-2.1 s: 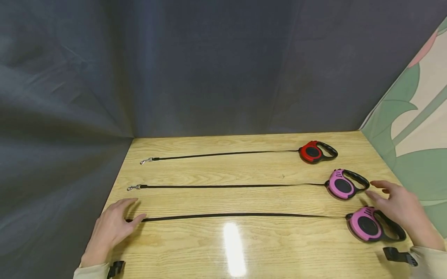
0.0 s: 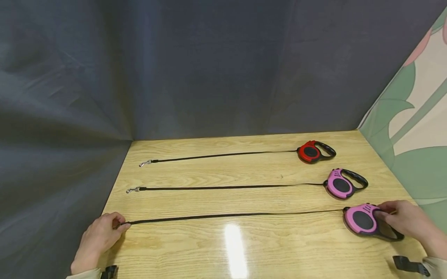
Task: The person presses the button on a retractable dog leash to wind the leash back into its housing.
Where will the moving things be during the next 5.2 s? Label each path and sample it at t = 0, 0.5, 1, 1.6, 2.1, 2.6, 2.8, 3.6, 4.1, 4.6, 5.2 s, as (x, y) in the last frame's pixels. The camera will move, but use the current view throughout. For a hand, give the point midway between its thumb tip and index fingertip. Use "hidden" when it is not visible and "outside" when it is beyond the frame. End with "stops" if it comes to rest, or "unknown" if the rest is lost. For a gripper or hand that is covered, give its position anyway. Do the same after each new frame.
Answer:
pink retractable dog leash: (362, 219) (359, 210) (361, 205) (364, 205) (368, 208) (373, 204) (370, 200) (361, 198) (359, 198) stops
left hand: (133, 225) (134, 224) (136, 218) (130, 208) (118, 206) (120, 199) stops

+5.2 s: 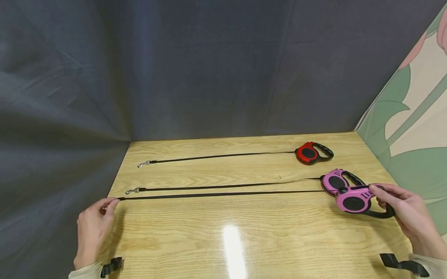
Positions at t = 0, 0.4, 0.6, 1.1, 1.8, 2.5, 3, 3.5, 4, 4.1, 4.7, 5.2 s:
pink retractable dog leash: (353, 201) (353, 200) (351, 201) (350, 200) (346, 201) (342, 201) (342, 201) (340, 201) (339, 202) stops
right hand: (375, 187) (375, 187) (373, 187) (371, 186) (367, 187) (363, 186) (362, 186) (361, 186) (360, 187) (359, 187) stops

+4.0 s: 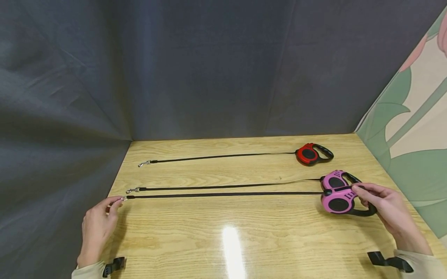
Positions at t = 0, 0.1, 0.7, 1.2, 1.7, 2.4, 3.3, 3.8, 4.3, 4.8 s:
pink retractable dog leash: (339, 202) (338, 202) (336, 203) (336, 202) (333, 201) (330, 201) (328, 202) (326, 202) stops
left hand: (125, 199) (125, 199) (130, 201) (129, 200) (131, 201) (131, 201) (133, 202) stops
right hand: (359, 188) (359, 188) (356, 188) (356, 188) (353, 187) (350, 187) (347, 189) (345, 188) stops

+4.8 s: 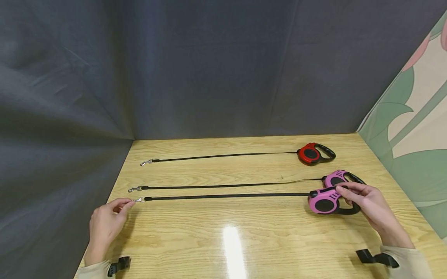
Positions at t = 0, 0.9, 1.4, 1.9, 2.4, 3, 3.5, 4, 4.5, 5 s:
pink retractable dog leash: (324, 202) (323, 203) (321, 203) (320, 203) (318, 202) stops
left hand: (138, 201) (139, 201) (140, 201) (142, 202) (144, 201) (145, 202) stops
right hand: (343, 189) (341, 189) (339, 189) (338, 188) (336, 187) (333, 187) stops

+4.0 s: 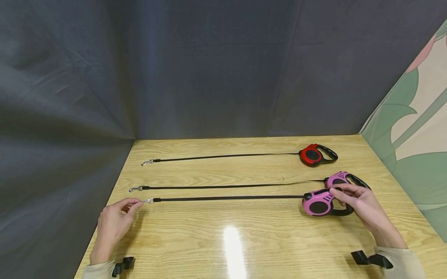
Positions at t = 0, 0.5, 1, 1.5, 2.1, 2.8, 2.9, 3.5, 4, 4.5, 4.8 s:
pink retractable dog leash: (318, 205) (317, 205) (316, 204) (315, 205) (313, 206) (313, 205) (313, 206) (310, 205) (309, 205) stops
left hand: (147, 202) (148, 202) (148, 203) (150, 203) (152, 203) (153, 204) (153, 204) (155, 204) stops
right hand: (334, 189) (334, 189) (334, 189) (332, 190) (330, 191) (329, 190) (329, 190) (326, 190) (324, 189) stops

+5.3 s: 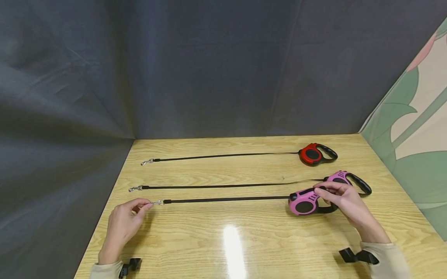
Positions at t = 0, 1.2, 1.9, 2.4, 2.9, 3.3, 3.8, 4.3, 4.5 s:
pink retractable dog leash: (304, 204) (299, 205) (296, 205) (294, 206) (292, 206) (290, 206) (288, 206) stops
left hand: (158, 204) (162, 205) (168, 205) (171, 206) (175, 205) (179, 206) (185, 209) (190, 209) (192, 208)
right hand: (319, 190) (314, 190) (311, 191) (309, 191) (307, 192) (305, 192) (303, 192) stops

